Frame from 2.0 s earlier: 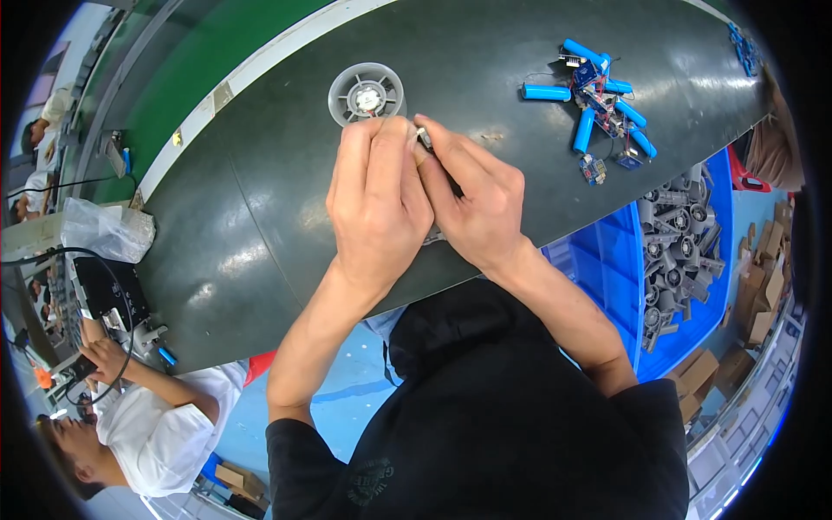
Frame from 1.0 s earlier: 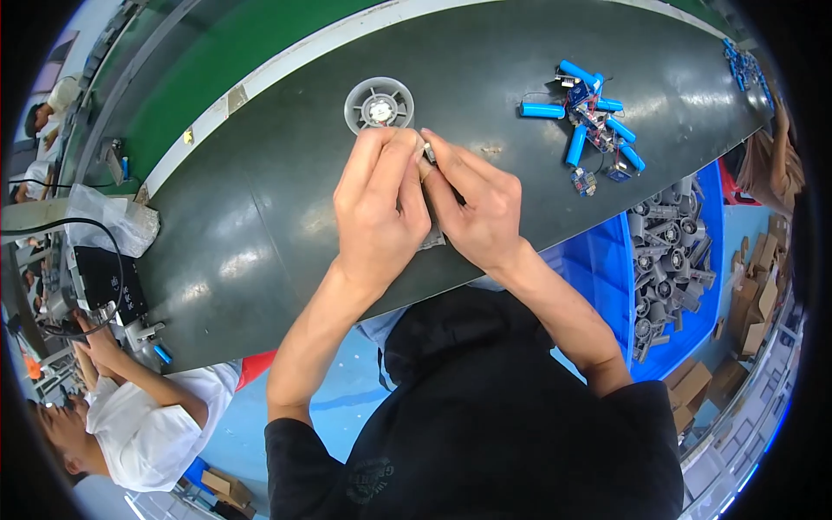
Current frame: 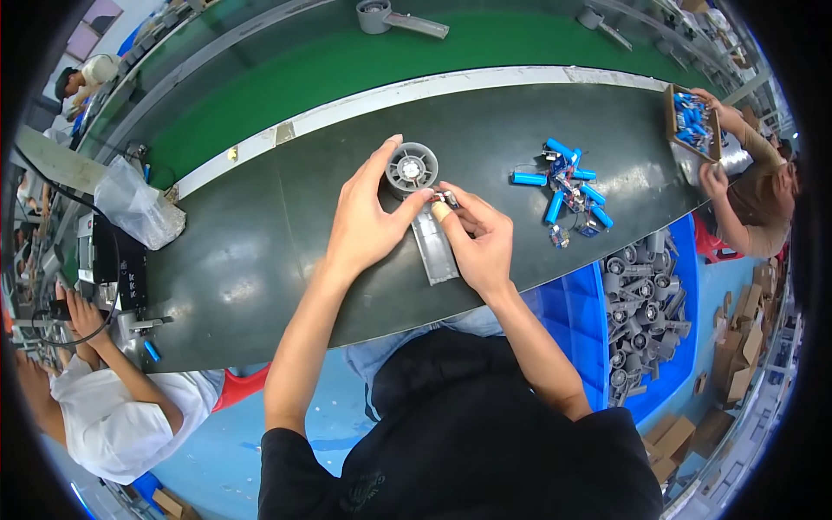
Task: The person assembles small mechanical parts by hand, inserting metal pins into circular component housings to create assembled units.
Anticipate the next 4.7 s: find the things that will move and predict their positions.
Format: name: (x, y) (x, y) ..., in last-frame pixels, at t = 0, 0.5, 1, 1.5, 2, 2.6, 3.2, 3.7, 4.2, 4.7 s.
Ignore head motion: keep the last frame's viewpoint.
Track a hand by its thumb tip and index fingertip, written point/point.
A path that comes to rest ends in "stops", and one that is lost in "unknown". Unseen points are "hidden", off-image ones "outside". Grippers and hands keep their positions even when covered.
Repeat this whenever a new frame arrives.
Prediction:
grey plastic fan housing with handle: (417, 186) (426, 242) (385, 210) (276, 97) (252, 92) (212, 95) stops
blue battery with wired circuit board: (449, 200) (481, 269) (456, 254) (258, 62) (242, 139) stops
grey plastic fan housing with handle: (393, 19) (393, 19) (393, 19) (393, 19) (334, 29) (426, 149) (460, 195) (449, 185) stops
blue battery with wired circuit board: hidden hidden hidden hidden hidden hidden (543, 110) (503, 217) (480, 224) (467, 238)
left hand: (425, 196)/(397, 139) (437, 252)/(386, 162) (414, 239)/(333, 138) (284, 82)/(258, 56) (259, 49)/(232, 41) (424, 137)/(410, 87) (429, 179)/(427, 154) (442, 225)/(452, 205) (457, 211)/(457, 204) (455, 218)/(461, 202)
right hand: (441, 210)/(440, 185) (451, 270)/(465, 236) (433, 259)/(440, 229) (296, 99)/(300, 90) (368, 49)/(388, 40) (501, 118)/(497, 106) (579, 104)/(566, 92) (526, 197)/(505, 188) (495, 205)/(477, 199) (470, 214)/(461, 192)

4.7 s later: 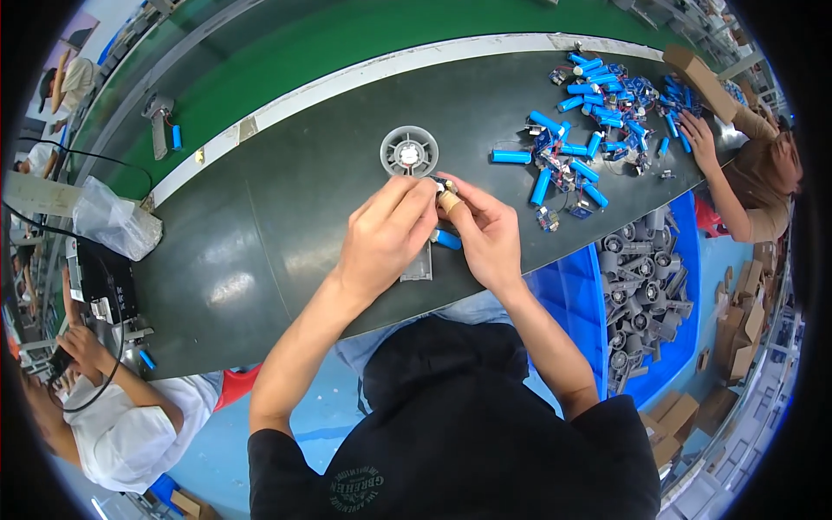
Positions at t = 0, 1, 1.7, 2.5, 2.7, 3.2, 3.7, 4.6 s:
blue battery with wired circuit board: (445, 224) (442, 225) (439, 243) (445, 192) stops
right hand: (446, 198)/(436, 174) (451, 194)/(446, 189) (452, 206)/(447, 183) (447, 206)/(443, 173) stops

